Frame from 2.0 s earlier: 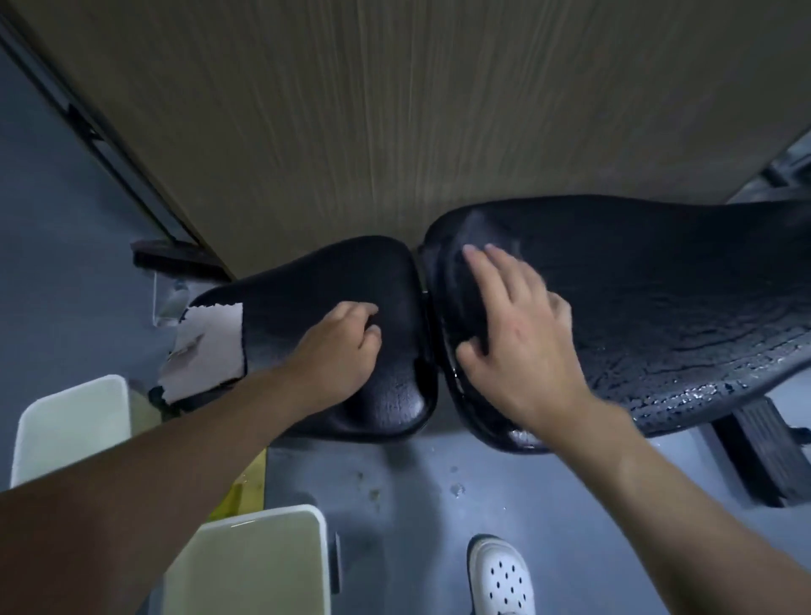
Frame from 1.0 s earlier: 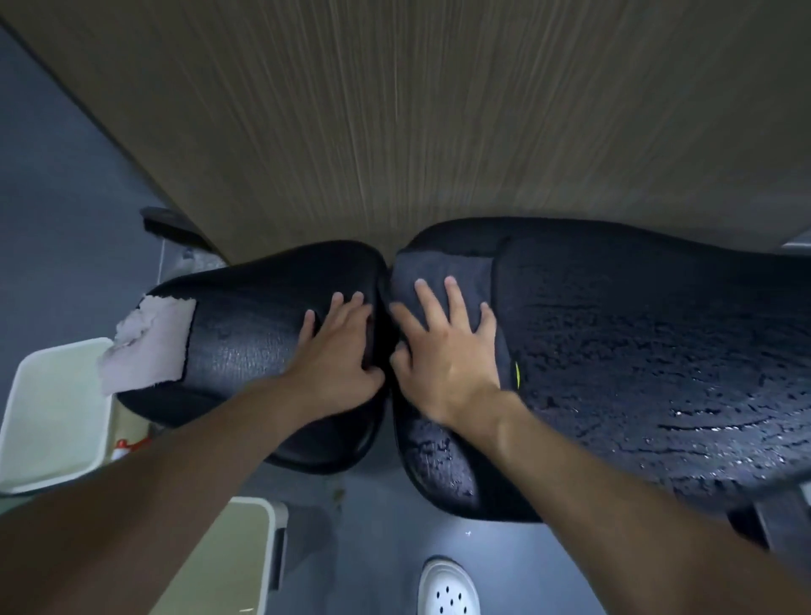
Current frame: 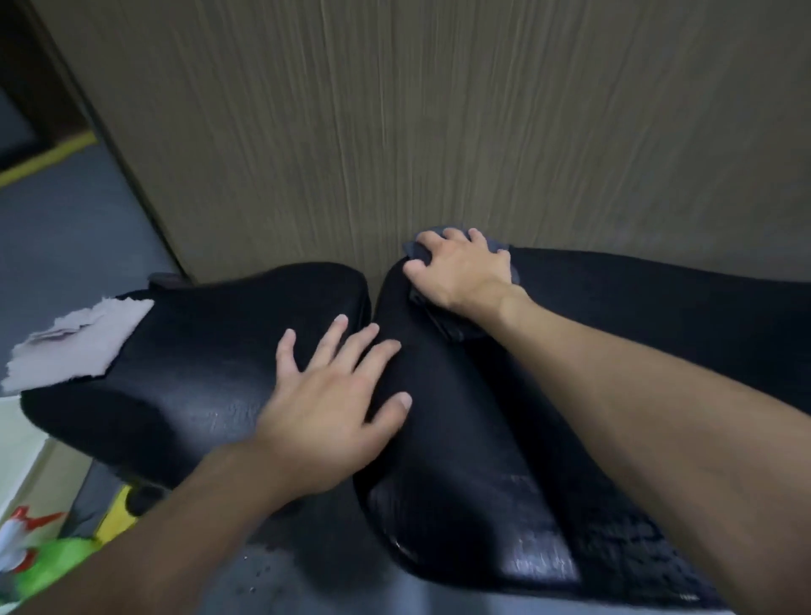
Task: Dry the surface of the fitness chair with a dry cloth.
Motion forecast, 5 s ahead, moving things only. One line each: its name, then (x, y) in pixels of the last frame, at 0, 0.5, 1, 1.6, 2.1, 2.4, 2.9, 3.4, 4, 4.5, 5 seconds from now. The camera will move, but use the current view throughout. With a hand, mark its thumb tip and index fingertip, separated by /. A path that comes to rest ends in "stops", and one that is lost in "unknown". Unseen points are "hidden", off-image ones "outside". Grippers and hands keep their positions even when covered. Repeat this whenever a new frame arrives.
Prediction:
dark gray cloth: (459, 281) (516, 472) (496, 288) (525, 397) (537, 324) (543, 284) (645, 507) (588, 292) (699, 473) (625, 292) (721, 428)
left hand: (406, 392)/(397, 335) (370, 394)/(391, 348) (424, 419)/(407, 341) (425, 404)/(405, 342) (501, 447)/(469, 357) (507, 461)/(473, 355) (512, 459)/(475, 358) (582, 486)/(543, 365) (586, 483)/(540, 359) (626, 488)/(588, 363) (630, 485)/(589, 360)
right hand: (414, 261)/(421, 244) (442, 496)/(432, 411) (453, 283)/(456, 258) (474, 405)/(461, 345) (500, 322)/(494, 287) (509, 262)/(511, 248) (615, 547)/(553, 423) (555, 276)/(549, 253) (662, 491)/(606, 393) (591, 279)/(585, 256) (686, 437)/(644, 361)

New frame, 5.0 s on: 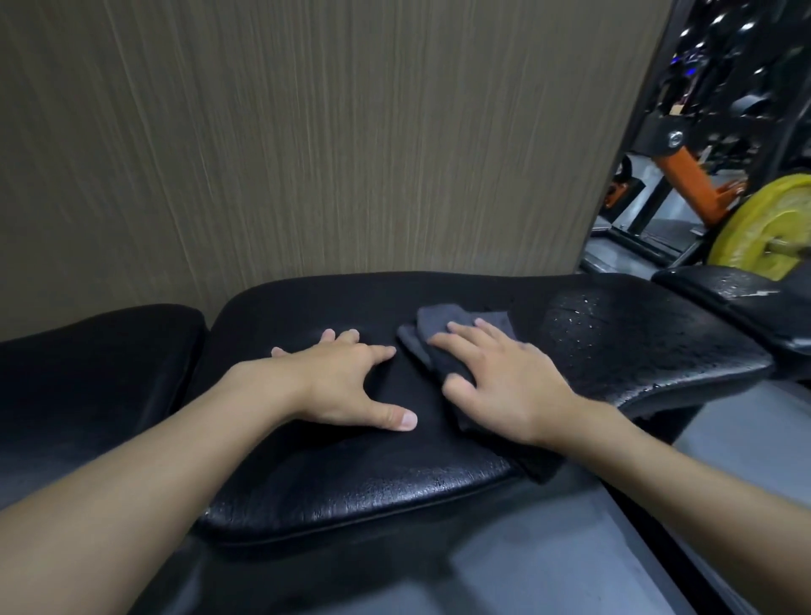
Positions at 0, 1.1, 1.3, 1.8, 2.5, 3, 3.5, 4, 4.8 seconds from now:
dark gray cloth: (474, 368) (528, 357) (551, 376) (495, 293) (567, 345) (538, 302) (596, 329) (576, 306) (590, 294)
left hand: (417, 425)/(394, 344) (459, 420)/(421, 336) (487, 417)/(446, 337) (503, 413)/(450, 325) (528, 406)/(478, 335) (559, 390)/(499, 319) (565, 372)/(510, 313) (580, 369)/(515, 305) (588, 368)/(535, 307)
right hand: (446, 376)/(427, 335) (505, 360)/(475, 324) (529, 379)/(493, 337) (476, 274)/(471, 267) (544, 347)/(523, 314) (515, 291)/(501, 275) (585, 329)/(542, 304) (556, 300)/(537, 278) (570, 278)/(555, 266)

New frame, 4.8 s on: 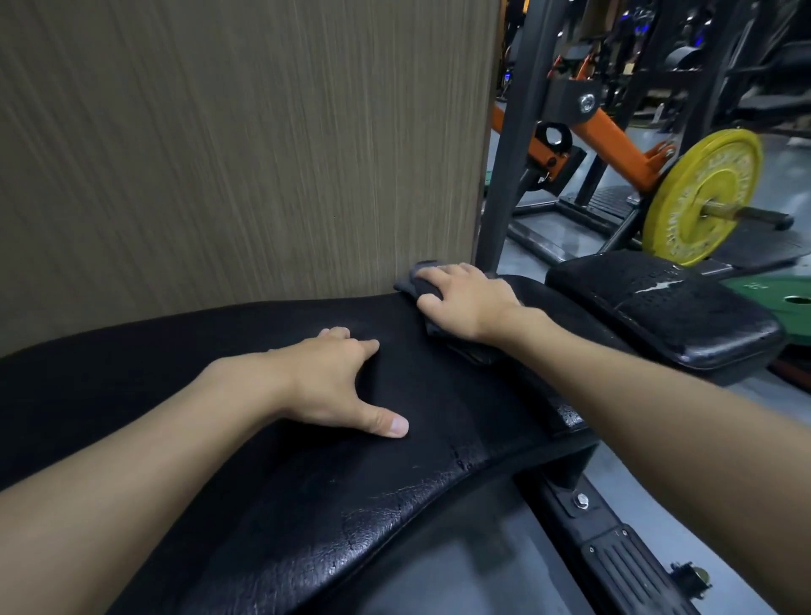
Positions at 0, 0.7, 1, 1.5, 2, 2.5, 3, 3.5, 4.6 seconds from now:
dark gray cloth: (456, 311) (492, 306) (519, 320) (557, 332) (504, 304) (288, 330) (8, 392) (165, 381) (577, 335)
left hand: (406, 435)/(377, 340) (455, 431)/(422, 337) (459, 429)/(420, 334) (462, 427)/(423, 335) (403, 395)/(389, 340) (120, 449)/(135, 391) outside (56, 532)/(61, 462) (427, 460)/(415, 391)
right hand: (425, 296)/(418, 278) (468, 294)/(458, 276) (493, 314)/(477, 286) (526, 319)/(512, 288) (478, 281)/(475, 266) (238, 319)/(250, 302) outside (116, 401)/(102, 364) (546, 331)/(537, 300)

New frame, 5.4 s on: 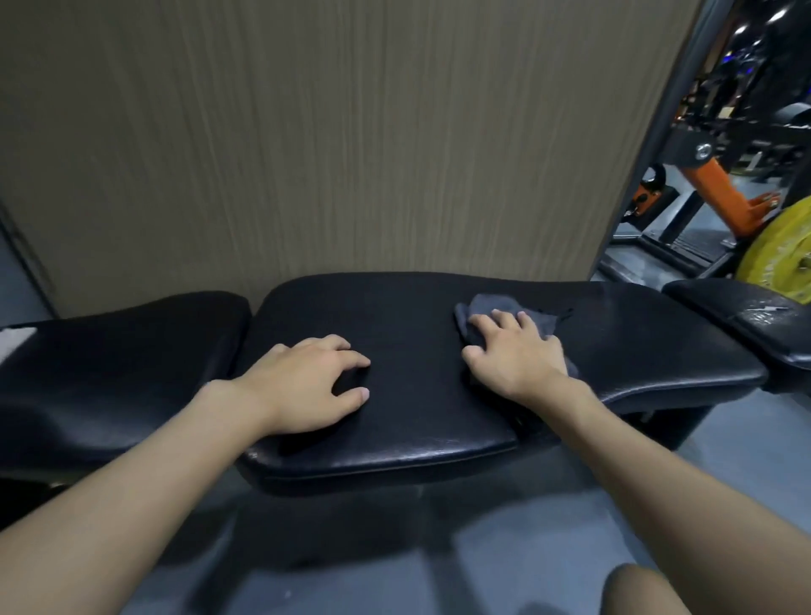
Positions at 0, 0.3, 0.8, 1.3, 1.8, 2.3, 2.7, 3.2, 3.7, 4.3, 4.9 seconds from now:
dark gray cloth: (509, 345) (366, 354) (356, 417) (590, 397) (704, 373) (712, 351) (656, 304) (604, 294) (424, 286) (295, 290) (300, 340)
left hand: (370, 387)/(374, 354) (250, 378)/(283, 361) (253, 372)/(274, 344) (467, 378)/(477, 373) (590, 350)/(592, 340) (602, 354)/(573, 306) (584, 317)/(551, 284) (517, 297)/(488, 275) (362, 305)/(338, 281) (212, 321)/(215, 290) (192, 334)/(203, 323)
right hand: (470, 344)/(472, 321) (322, 365)/(328, 331) (322, 438)/(306, 385) (568, 419)/(569, 372) (685, 375)/(687, 347) (677, 343)/(689, 320) (631, 295)/(629, 277) (556, 272)/(554, 283) (383, 261)/(384, 269) (242, 303)/(246, 308) (250, 383)/(232, 378)

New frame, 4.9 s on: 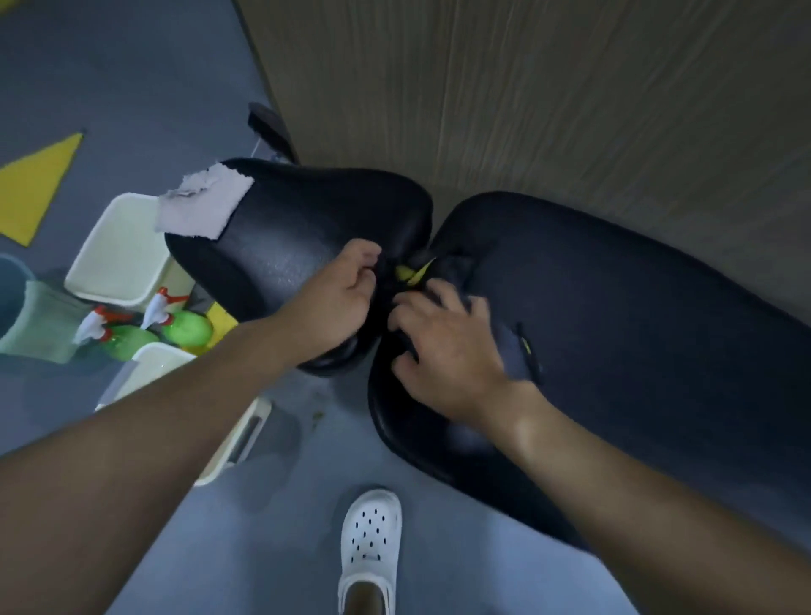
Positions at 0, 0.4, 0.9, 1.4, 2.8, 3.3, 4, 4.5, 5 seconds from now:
dark gray cloth: (463, 323) (447, 443) (577, 514) outside outside outside outside outside outside
left hand: (366, 270)/(379, 251) (406, 343)/(422, 342) (561, 409)/(558, 396) outside outside outside outside outside outside
right hand: (400, 358)/(388, 331) (408, 516)/(381, 475) (557, 581)/(499, 538) outside outside outside outside outside outside

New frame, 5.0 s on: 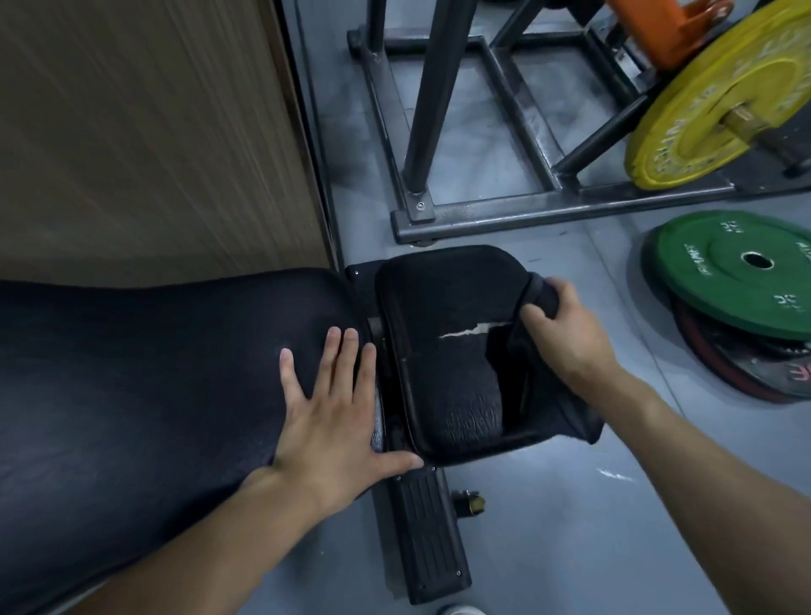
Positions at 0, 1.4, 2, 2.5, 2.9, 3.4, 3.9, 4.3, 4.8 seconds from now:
dark gray cloth: (545, 361) (501, 428) (507, 311) (446, 338) (411, 376) (370, 410) (479, 358) (464, 314) (487, 362)
left hand: (426, 445)/(361, 332) (411, 398)/(410, 363) (396, 394)/(407, 354) (355, 361)/(363, 325) (356, 408)/(350, 377) (311, 413)/(321, 372) (381, 429)/(399, 382) (431, 473)/(373, 344) (441, 463)/(371, 344)
right hand: (527, 309)/(545, 281) (501, 469)/(474, 420) (460, 307)/(455, 265) (390, 379)/(383, 313) (397, 385)/(411, 323) (414, 350)/(382, 323) (441, 369)/(435, 310) (396, 321)/(395, 276) (440, 420)/(427, 378)

